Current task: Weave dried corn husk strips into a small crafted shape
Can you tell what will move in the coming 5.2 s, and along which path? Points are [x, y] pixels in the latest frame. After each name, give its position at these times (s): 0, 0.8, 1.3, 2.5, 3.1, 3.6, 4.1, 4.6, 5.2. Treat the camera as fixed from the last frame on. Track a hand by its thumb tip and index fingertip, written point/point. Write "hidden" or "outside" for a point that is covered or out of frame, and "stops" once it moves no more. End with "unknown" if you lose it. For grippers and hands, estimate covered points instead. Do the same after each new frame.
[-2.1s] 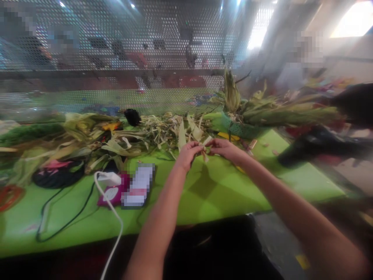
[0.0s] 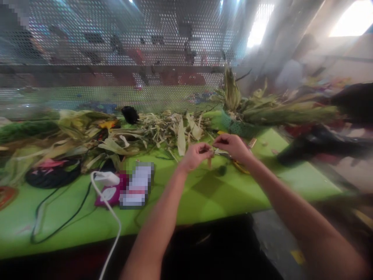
small woven corn husk piece: [212, 152] [210, 151] [209, 150] [203, 146] [204, 147] [198, 141] [201, 142] [203, 144] [208, 147]
scissors with yellow and red handles: [239, 164] [239, 164] [239, 164] [245, 159] [239, 160] [241, 159] [251, 159] stops
left hand: [215, 154]/[213, 152] [212, 148]/[210, 146] [210, 146]/[209, 145] [204, 143]/[203, 143] [206, 145]/[205, 143] [197, 138]/[197, 136] [200, 140]/[198, 138] [204, 142]/[202, 141] [206, 147]/[208, 147]
right hand: [213, 145]/[214, 146] [213, 149]/[216, 151] [223, 149]/[220, 148] [242, 165]/[240, 153] [237, 162]/[233, 155] [243, 161]/[240, 156] [225, 166]/[222, 162] [209, 144]/[208, 146] [211, 148]/[209, 151]

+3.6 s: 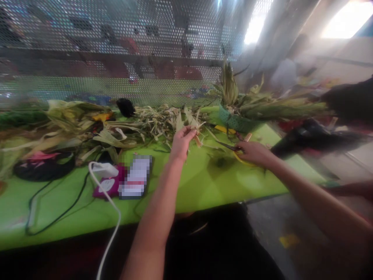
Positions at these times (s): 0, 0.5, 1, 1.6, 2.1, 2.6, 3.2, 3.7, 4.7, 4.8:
small woven corn husk piece: [197, 134] [199, 134] [202, 136] [206, 140] [209, 139] [205, 143] [206, 145] [207, 147] stops
scissors with yellow and red handles: [238, 151] [247, 153] stops
left hand: [196, 131]/[196, 129] [199, 133]/[197, 131] [203, 135]/[200, 134] [204, 140]/[206, 140] [207, 137]/[210, 137] [205, 141]/[202, 144] [205, 138]/[204, 141] [209, 144]/[208, 144] [207, 142]/[203, 143] [208, 143]/[203, 143]
right hand: [239, 153]/[236, 149] [222, 159]/[219, 155] [208, 137]/[207, 138] [209, 140]/[208, 144] [216, 134]/[215, 137] [214, 137]/[212, 139] [211, 140]/[211, 142] [211, 138]/[212, 141] [209, 144]/[206, 142] [209, 146]/[206, 145]

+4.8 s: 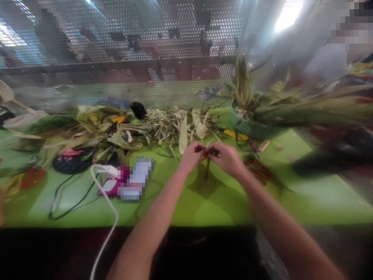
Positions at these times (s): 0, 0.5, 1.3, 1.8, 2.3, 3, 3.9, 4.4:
left hand: [209, 151]/[205, 150] [206, 153]/[207, 150] [205, 149]/[210, 148] [205, 149]/[210, 149] [205, 149]/[209, 149] [203, 150]/[201, 149] [201, 145]/[198, 147] [213, 152]/[206, 150]
right hand: [210, 155]/[206, 153] [212, 153]/[208, 149] [212, 152]/[207, 147] [215, 150]/[213, 148] [211, 150]/[212, 150] [215, 148]/[218, 149] [212, 146]/[216, 147] [211, 146]/[214, 148]

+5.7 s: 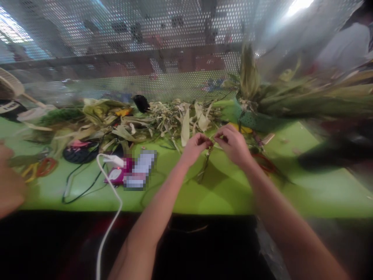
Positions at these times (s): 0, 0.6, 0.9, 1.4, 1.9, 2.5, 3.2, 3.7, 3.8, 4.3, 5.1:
small woven corn husk piece: [210, 149] [211, 150] [210, 149] [209, 151] [209, 149] [210, 148] [210, 148] [207, 144] [208, 144] [209, 143] [210, 138]
left hand: [212, 142]/[208, 142] [211, 142]/[206, 141] [211, 143]/[206, 141] [210, 143]/[208, 140] [209, 141]/[212, 140] [210, 141]/[212, 141] [209, 141]/[210, 140] [202, 145]/[202, 145] [206, 144]/[204, 145] [206, 137]/[202, 141] [202, 132]/[204, 132]

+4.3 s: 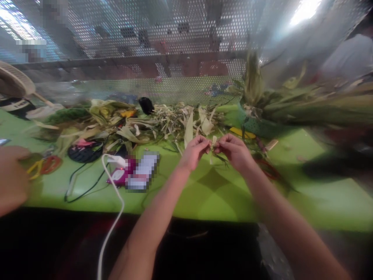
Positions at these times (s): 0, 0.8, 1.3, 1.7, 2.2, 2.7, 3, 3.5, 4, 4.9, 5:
small woven corn husk piece: [213, 147] [214, 142] [216, 144] [213, 143] [213, 146] [215, 146] [211, 147] [210, 148] [205, 146] [208, 149] [209, 149]
scissors with yellow and red handles: [266, 167] [266, 167] [266, 167] [266, 167] [266, 167] [266, 167] [246, 163] [248, 162] [236, 167] [231, 169] [230, 169]
left hand: [210, 141]/[206, 144] [206, 136]/[208, 136] [215, 149]/[214, 149] [213, 144]/[210, 144] [212, 149]/[215, 147] [216, 149]/[215, 149] [209, 145]/[208, 148] [209, 146]/[208, 148] [209, 145]/[208, 147] [211, 147]/[210, 149] [212, 148]/[211, 150]
right hand: [220, 142]/[223, 143] [217, 141]/[222, 141] [217, 143]/[221, 145] [215, 145]/[219, 138] [216, 145]/[217, 143] [217, 142]/[221, 143] [243, 151]/[241, 151] [252, 165]/[252, 155] [240, 175]/[237, 163] [239, 175]/[233, 166] [237, 175]/[231, 166]

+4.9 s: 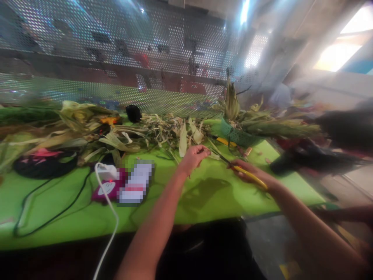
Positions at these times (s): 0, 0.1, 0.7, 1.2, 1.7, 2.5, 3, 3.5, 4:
small woven corn husk piece: [208, 154] [209, 154] [206, 153] [207, 152] [208, 153] [212, 153] [209, 151] [209, 151] [194, 145]
scissors with yellow and red handles: [235, 166] [236, 166] [232, 166] [235, 162] [221, 144] [226, 139] [223, 140] [224, 141] [219, 146]
left hand: [211, 152]/[209, 155] [212, 153]/[209, 155] [212, 154]/[209, 157] [209, 150]/[207, 152] [211, 152]/[207, 150] [215, 156]/[210, 154] [210, 152]/[207, 152] [211, 150]/[207, 150] [193, 141]/[191, 143]
right hand: [237, 173]/[228, 168] [236, 173]/[227, 168] [230, 174]/[225, 166] [231, 168]/[230, 164] [213, 149]/[218, 142] [217, 145]/[218, 139] [213, 147]/[218, 140] [212, 147]/[217, 141] [211, 154]/[209, 149]

